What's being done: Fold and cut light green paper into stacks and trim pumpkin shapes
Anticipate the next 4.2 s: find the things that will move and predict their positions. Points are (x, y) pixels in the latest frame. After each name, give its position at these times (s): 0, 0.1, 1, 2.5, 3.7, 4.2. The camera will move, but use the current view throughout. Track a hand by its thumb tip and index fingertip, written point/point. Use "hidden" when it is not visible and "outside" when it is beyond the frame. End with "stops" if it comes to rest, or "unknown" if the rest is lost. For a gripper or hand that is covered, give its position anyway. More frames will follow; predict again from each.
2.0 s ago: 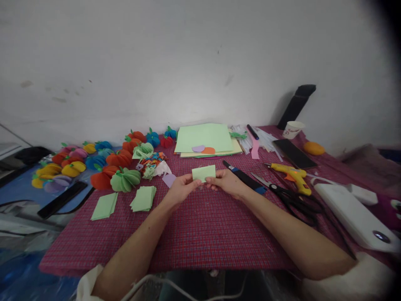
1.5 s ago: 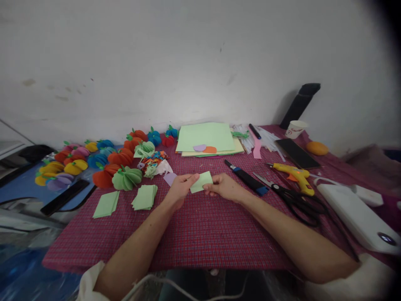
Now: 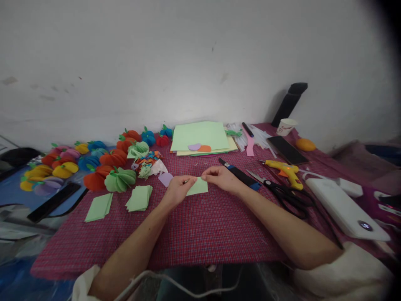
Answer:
small stack of light green paper: (198, 186) (198, 187) (204, 185) (199, 194) (202, 194) (199, 185)
left hand: (196, 179)/(198, 185) (197, 180)/(199, 185) (188, 171)/(193, 172) (200, 184)/(201, 188) (198, 184)/(199, 184) (197, 183)/(198, 188)
right hand: (205, 175)/(203, 178) (204, 179)/(202, 182) (210, 175)/(210, 177) (202, 184)/(203, 186) (206, 181)/(207, 186) (203, 182)/(204, 183)

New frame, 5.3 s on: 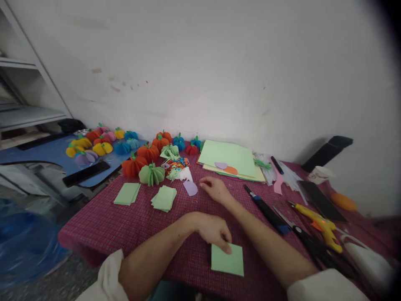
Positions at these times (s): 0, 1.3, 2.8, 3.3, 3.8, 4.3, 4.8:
small stack of light green paper: (227, 259) (226, 196) (236, 204) (236, 205) (236, 204) (236, 205) (238, 207)
purple paper template: (190, 187) (243, 189) (235, 203) (235, 204) stops
left hand: (229, 254)/(224, 257) (225, 192)/(226, 199) (230, 199)/(230, 209) (232, 200)/(228, 210) stops
right hand: (201, 185)/(199, 183) (250, 185)/(245, 186) (240, 198)/(240, 200) stops

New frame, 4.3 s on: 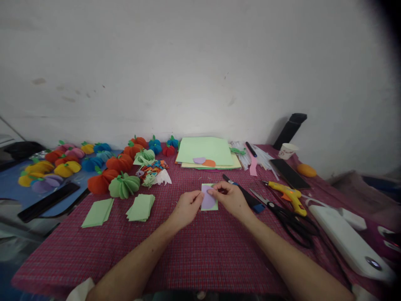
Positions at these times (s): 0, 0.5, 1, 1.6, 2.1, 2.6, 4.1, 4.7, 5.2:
small stack of light green paper: (209, 198) (211, 200) (214, 198) (212, 202) (208, 197) (207, 197) (204, 194) (205, 188) (200, 197)
purple paper template: (208, 197) (210, 199) (212, 197) (210, 201) (206, 197) (205, 198) (202, 196) (204, 190) (200, 201)
left hand: (204, 194)/(203, 206) (205, 195)/(203, 206) (209, 199)/(207, 210) (207, 197)/(208, 201) (203, 191)/(202, 199) (205, 193)/(207, 189) (203, 194)/(204, 191) (201, 191)/(202, 187) (206, 198)/(206, 195)
right hand: (211, 191)/(213, 193) (211, 191)/(210, 192) (214, 189)/(213, 192) (211, 193)/(210, 195) (211, 192)/(216, 199) (210, 193)/(216, 199) (209, 193)/(209, 195) (211, 193)/(208, 194) (208, 201)/(211, 206)

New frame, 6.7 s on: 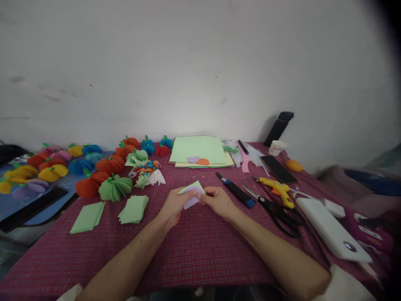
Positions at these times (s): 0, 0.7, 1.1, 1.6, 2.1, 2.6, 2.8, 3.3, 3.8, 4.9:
small stack of light green paper: (192, 193) (185, 185) (184, 185) (181, 184) (185, 187) (186, 188) (186, 188) (186, 187) (169, 180) (170, 181)
purple paper template: (193, 197) (187, 188) (185, 188) (183, 187) (188, 190) (189, 192) (189, 192) (187, 190) (172, 183) (174, 184)
black-handled scissors: (273, 209) (273, 209) (271, 207) (283, 206) (213, 176) (201, 176) (200, 176) (198, 175) (204, 181) (197, 199)
left hand: (197, 192)/(198, 192) (188, 185)/(188, 182) (187, 184)/(187, 182) (184, 183)/(186, 180) (187, 186)/(190, 183) (191, 188)/(193, 185) (191, 188)/(193, 186) (190, 188)/(192, 185) (174, 178)/(176, 174) (174, 179)/(176, 177)
right hand: (199, 195)/(201, 203) (225, 212)/(214, 204) (285, 220)/(274, 207) (286, 219)/(281, 203) (207, 188)/(214, 172) (195, 190)/(203, 174) (195, 190)/(202, 174) (193, 188)/(200, 173) (203, 190)/(201, 181) (198, 212)/(192, 199)

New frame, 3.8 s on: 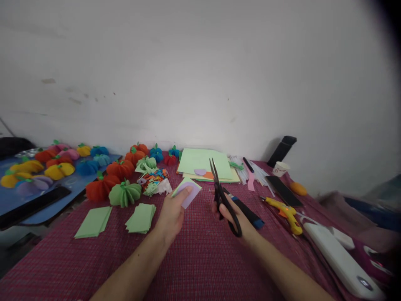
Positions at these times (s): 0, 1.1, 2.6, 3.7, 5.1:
small stack of light green paper: (187, 191) (187, 192) (187, 192) (186, 192) (194, 197)
purple paper template: (189, 194) (190, 195) (191, 195) (190, 195) (197, 201)
black-handled scissors: (221, 196) (213, 213) (213, 213) (213, 211) (225, 219)
left hand: (192, 189)/(192, 186) (192, 191)/(191, 189) (193, 191)/(192, 189) (192, 192)/(191, 187) (200, 198)/(200, 197)
right hand: (220, 205)/(215, 195) (214, 227)/(206, 213) (213, 227)/(206, 213) (214, 227)/(207, 216) (226, 234)/(217, 220)

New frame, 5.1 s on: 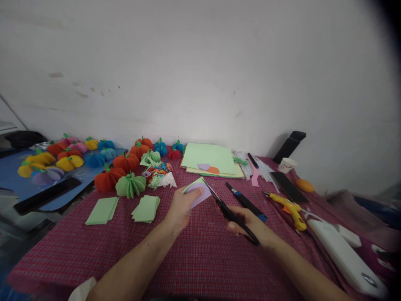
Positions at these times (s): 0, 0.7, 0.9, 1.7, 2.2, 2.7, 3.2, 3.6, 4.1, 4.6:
small stack of light green paper: (197, 190) (199, 192) (198, 192) (200, 193) (201, 194) (203, 195) (205, 199) (207, 202) stops
purple paper template: (200, 194) (201, 196) (201, 196) (202, 197) (203, 197) (205, 199) (208, 203) stops
black-handled scissors: (227, 212) (227, 212) (226, 212) (228, 212) (232, 212) (237, 213) (245, 213) (246, 216) (240, 216) (236, 214)
left hand: (203, 191)/(203, 190) (206, 192)/(205, 191) (206, 192)/(205, 191) (206, 193)/(206, 192) (208, 194)/(207, 193) (209, 197)/(209, 195) (213, 201)/(212, 200) (215, 206)/(216, 204) stops
right hand: (229, 226)/(219, 213) (228, 225)/(218, 211) (227, 225)/(218, 210) (229, 225)/(219, 212) (233, 226)/(222, 213) (239, 228)/(227, 217) (250, 229)/(234, 215) (251, 231)/(232, 213) (246, 230)/(231, 219) (243, 229)/(228, 217)

